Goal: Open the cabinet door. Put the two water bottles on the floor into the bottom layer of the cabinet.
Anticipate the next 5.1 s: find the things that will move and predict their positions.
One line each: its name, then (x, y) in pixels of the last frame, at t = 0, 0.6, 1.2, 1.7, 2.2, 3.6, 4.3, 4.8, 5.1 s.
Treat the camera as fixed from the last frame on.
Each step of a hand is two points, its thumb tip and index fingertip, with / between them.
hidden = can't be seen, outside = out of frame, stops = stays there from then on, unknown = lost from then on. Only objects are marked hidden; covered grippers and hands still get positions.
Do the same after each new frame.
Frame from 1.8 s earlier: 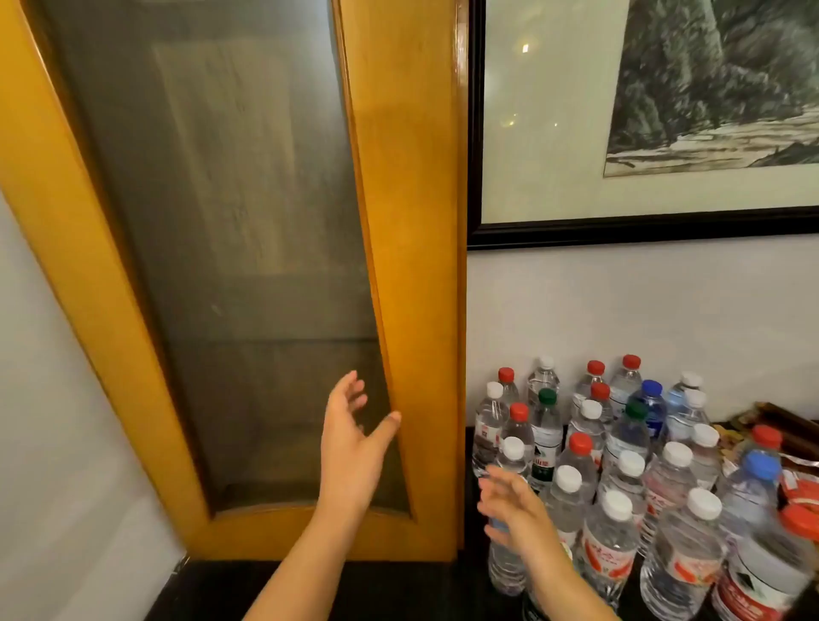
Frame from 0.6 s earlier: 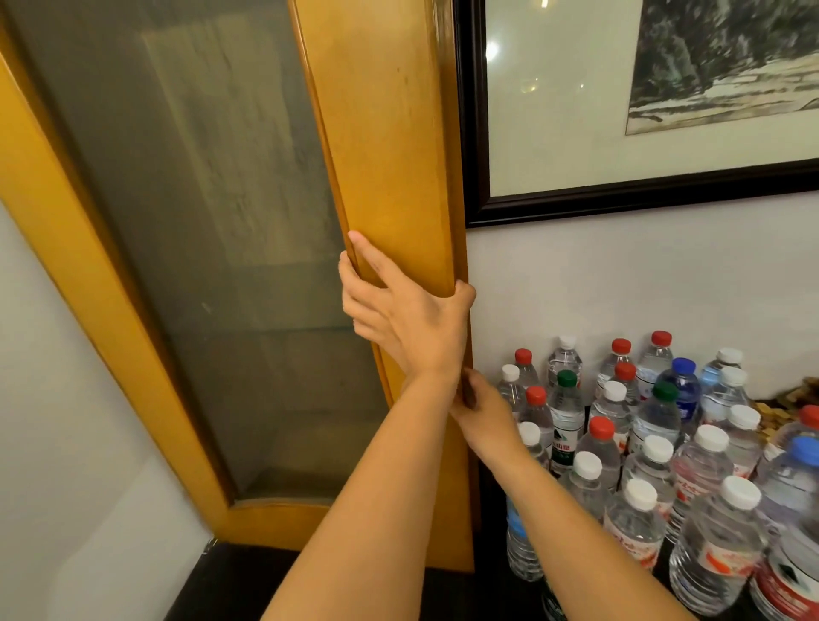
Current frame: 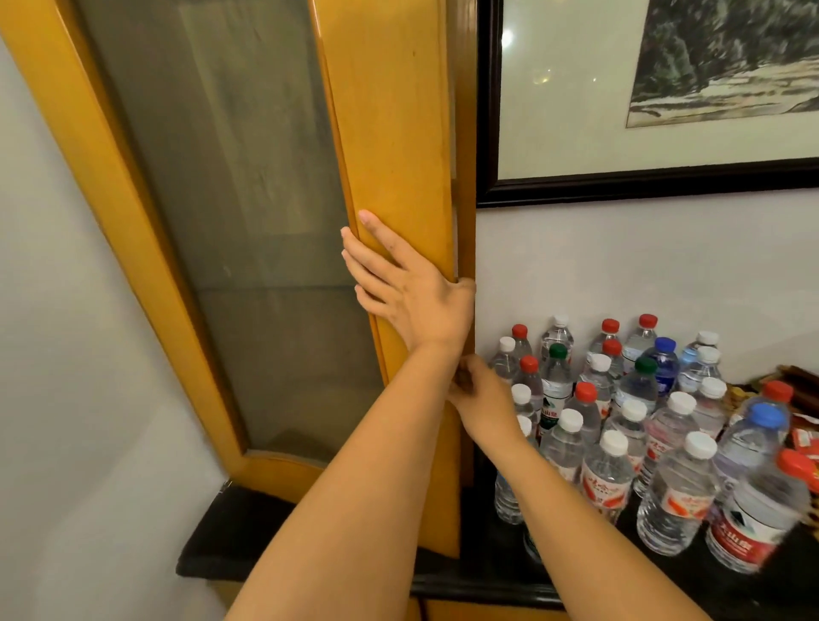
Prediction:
wooden cabinet door with glass panel: (269, 230) (226, 326) (81, 414) outside outside hidden hidden hidden hidden
left hand: (463, 275)/(359, 221) (363, 396)/(190, 273) outside outside outside outside outside outside outside
right hand: (439, 375)/(450, 362) (307, 547)/(336, 546) outside outside outside outside outside outside outside

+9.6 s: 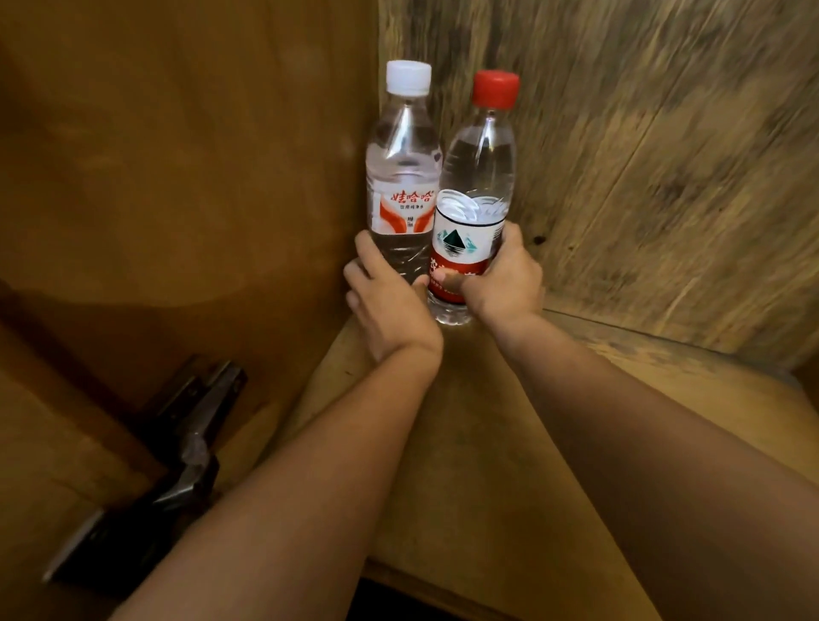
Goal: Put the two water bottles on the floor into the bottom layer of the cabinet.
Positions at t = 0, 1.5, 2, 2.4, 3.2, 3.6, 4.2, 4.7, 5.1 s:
white-capped bottle with red and white label: (403, 182) (395, 185) (393, 196) stops
red-capped bottle with red label: (471, 202) (463, 198) (455, 208) stops
left hand: (415, 276)/(359, 227) (412, 329)/(375, 253) unknown
right hand: (432, 270)/(484, 228) (443, 291)/(491, 266) unknown

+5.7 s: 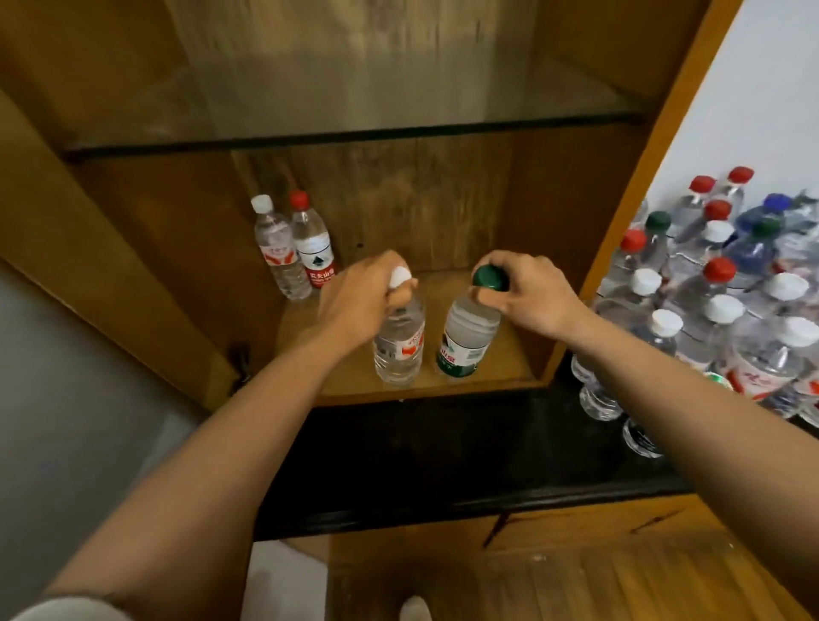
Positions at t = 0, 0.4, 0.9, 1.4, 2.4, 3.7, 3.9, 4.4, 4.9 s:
white-capped bottle with red and white label: (399, 333) (380, 310) (383, 304) (379, 301) (345, 256) (346, 239) stops
green-capped bottle with green label: (470, 325) (432, 308) (427, 307) (424, 306) (383, 260) (384, 251) (380, 246) (383, 242) (382, 240)
left hand: (410, 276)/(403, 273) (384, 275)/(382, 265) (401, 303)/(361, 255) (393, 334)/(370, 299) (344, 280)/(325, 249) (343, 259)/(345, 273) (346, 254)/(360, 268) (347, 256)/(361, 276) (343, 254)/(362, 277)
right hand: (467, 292)/(471, 282) (434, 281)/(423, 269) (416, 315)/(430, 283) (412, 341)/(430, 297) (374, 293)/(393, 260) (374, 281)/(396, 249) (373, 276)/(394, 243) (382, 269)/(398, 247) (385, 267)/(395, 247)

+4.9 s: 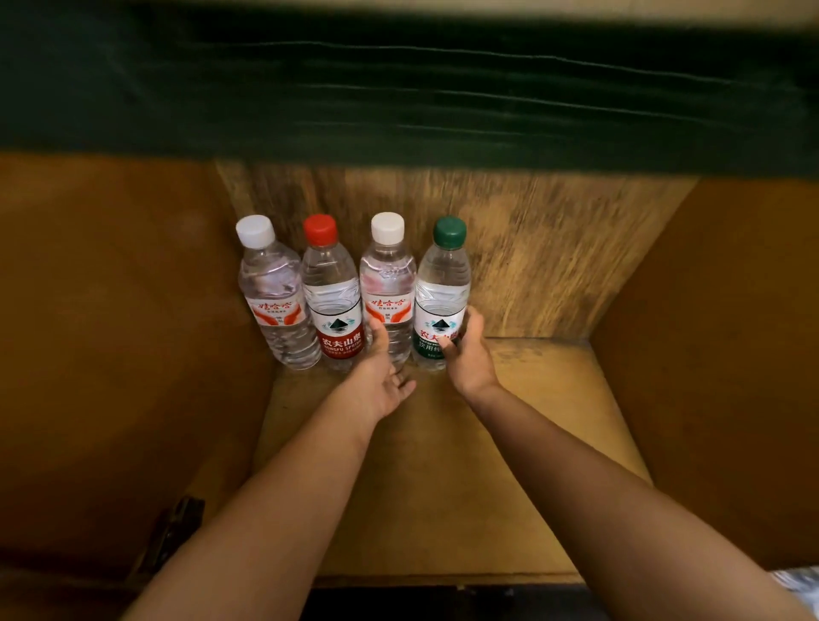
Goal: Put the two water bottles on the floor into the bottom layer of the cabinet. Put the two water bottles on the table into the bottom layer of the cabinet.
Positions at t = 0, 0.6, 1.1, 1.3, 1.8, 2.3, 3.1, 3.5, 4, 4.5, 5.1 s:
white-capped bottle with blue label: outside outside outside outside outside outside (553, 489) (556, 425) (531, 412) (525, 379) (490, 314)
small bottle with dark green label and white-green cap: hidden outside outside outside outside outside (640, 523) (629, 477) (620, 462) (595, 417) (546, 333)
left hand: (380, 314)/(401, 343) (556, 481)/(575, 464) outside outside outside outside (575, 475)/(559, 419) (574, 420)/(564, 364) (524, 468)/(486, 465) (506, 405)/(525, 424) (473, 340)/(493, 367)
right hand: (442, 338)/(458, 305) (632, 512)/(624, 485) outside outside outside outside (612, 555)/(638, 473) (610, 508)/(629, 430) (600, 485)/(631, 414) (574, 443)/(596, 377) (530, 349)/(553, 306)

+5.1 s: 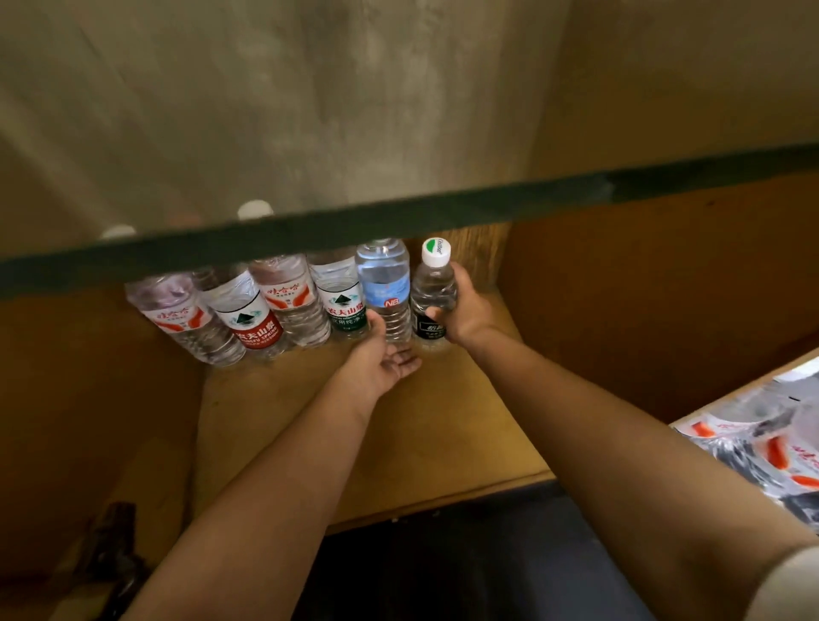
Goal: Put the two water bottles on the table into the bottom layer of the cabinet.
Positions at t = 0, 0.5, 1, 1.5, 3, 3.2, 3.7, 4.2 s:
white-capped bottle with blue label: (385, 282) (387, 275) (386, 263) stops
small bottle with dark green label and white-green cap: (434, 291) (434, 274) stops
white-capped bottle with red and white label: hidden hidden hidden hidden (726, 408) (730, 410) (747, 467) (675, 559)
white-capped bottle with red and white label: outside outside outside outside outside outside outside (738, 567)
left hand: (376, 308)/(405, 328) (377, 299)/(403, 318) (379, 286)/(405, 307) (381, 289)/(404, 312) (798, 379)/(726, 322) (797, 372)/(771, 340) outside/(796, 402) (765, 571)/(716, 504)
right hand: (426, 307)/(444, 263) (425, 294)/(448, 268) (457, 268)/(450, 266) (455, 262)/(460, 264) outside outside outside outside

